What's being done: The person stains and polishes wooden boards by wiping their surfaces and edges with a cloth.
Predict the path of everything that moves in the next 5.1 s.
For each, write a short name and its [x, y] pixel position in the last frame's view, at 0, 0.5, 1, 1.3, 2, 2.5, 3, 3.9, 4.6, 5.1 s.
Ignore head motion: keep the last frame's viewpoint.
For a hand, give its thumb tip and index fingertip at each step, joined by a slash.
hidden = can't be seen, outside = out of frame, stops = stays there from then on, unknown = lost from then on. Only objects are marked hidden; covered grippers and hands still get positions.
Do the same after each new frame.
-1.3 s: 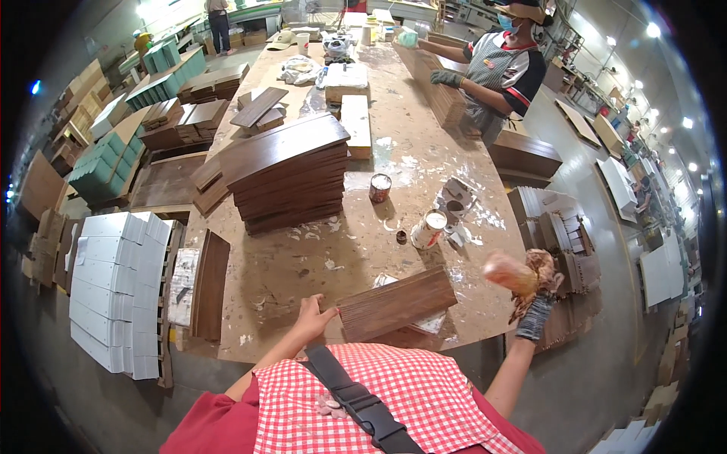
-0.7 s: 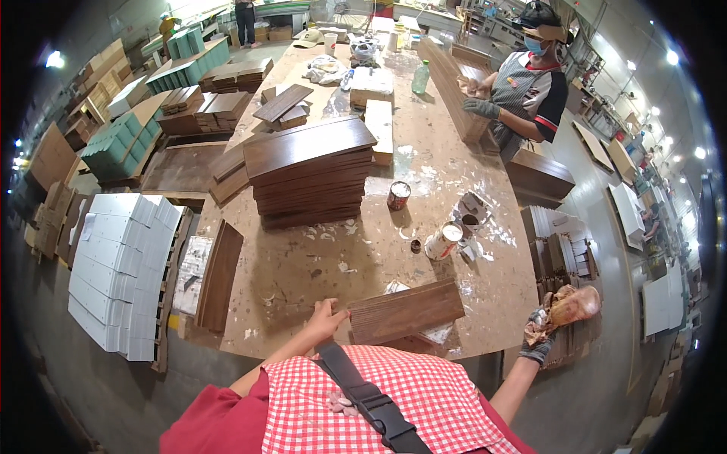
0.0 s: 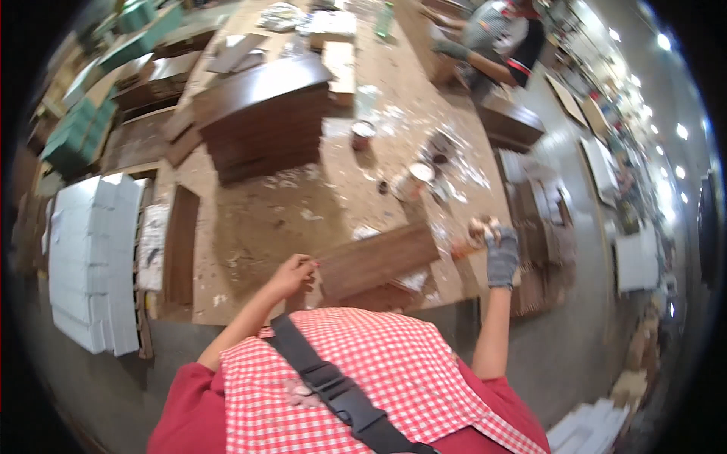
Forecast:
dark brown wooden board: [377, 261] [384, 259] [382, 259] [384, 259] [383, 265] [378, 265] [379, 266] [393, 260] [378, 264] [386, 257]
stained crumpled cloth: [484, 230] [373, 254] [354, 261] [362, 257] [416, 234] [420, 243] [417, 244] [340, 240] [431, 216] [365, 216]
left hand: [312, 263]/[312, 259] [335, 268]/[333, 261] [330, 269]/[328, 264] [335, 268]/[328, 268] [335, 269]/[329, 270] [332, 270]/[330, 270] [336, 270]/[336, 273] [342, 286]/[338, 265] [342, 286]/[338, 259] [329, 281]/[333, 269]
right hand: [490, 236]/[496, 229] [367, 265]/[375, 242] [352, 280]/[356, 254] [373, 266]/[383, 242] [408, 248]/[420, 227] [424, 254]/[434, 236] [401, 259]/[409, 240] [351, 265]/[353, 235] [436, 228]/[444, 214] [379, 252]/[377, 228]

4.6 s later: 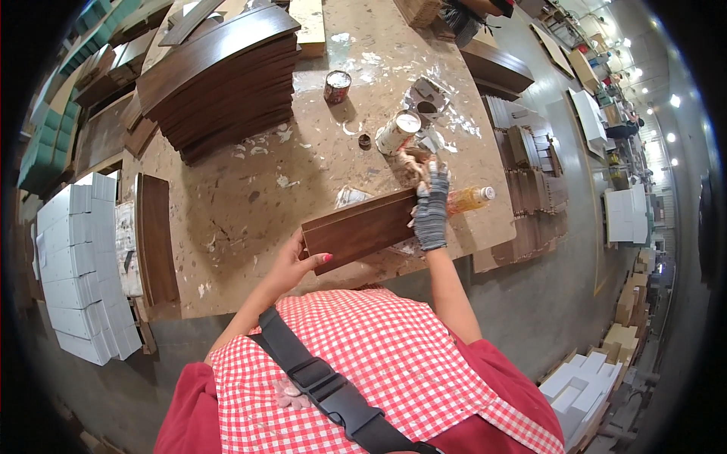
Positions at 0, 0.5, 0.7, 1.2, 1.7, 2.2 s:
dark brown wooden board: [366, 229] [373, 220] [378, 218] [383, 215] [374, 220] [370, 219]
stained crumpled cloth: [420, 169] [346, 178] [309, 225] [316, 221] [423, 184] [374, 203]
left hand: [328, 258]/[320, 227] [313, 254]/[316, 240] [311, 255]/[315, 242] [311, 251]/[316, 239] [316, 250]/[320, 234] [315, 245]/[319, 230]
right hand: [427, 182]/[435, 166] [366, 218]/[362, 192] [334, 241]/[327, 211] [334, 243]/[327, 212] [441, 192]/[440, 175] [394, 206]/[388, 186]

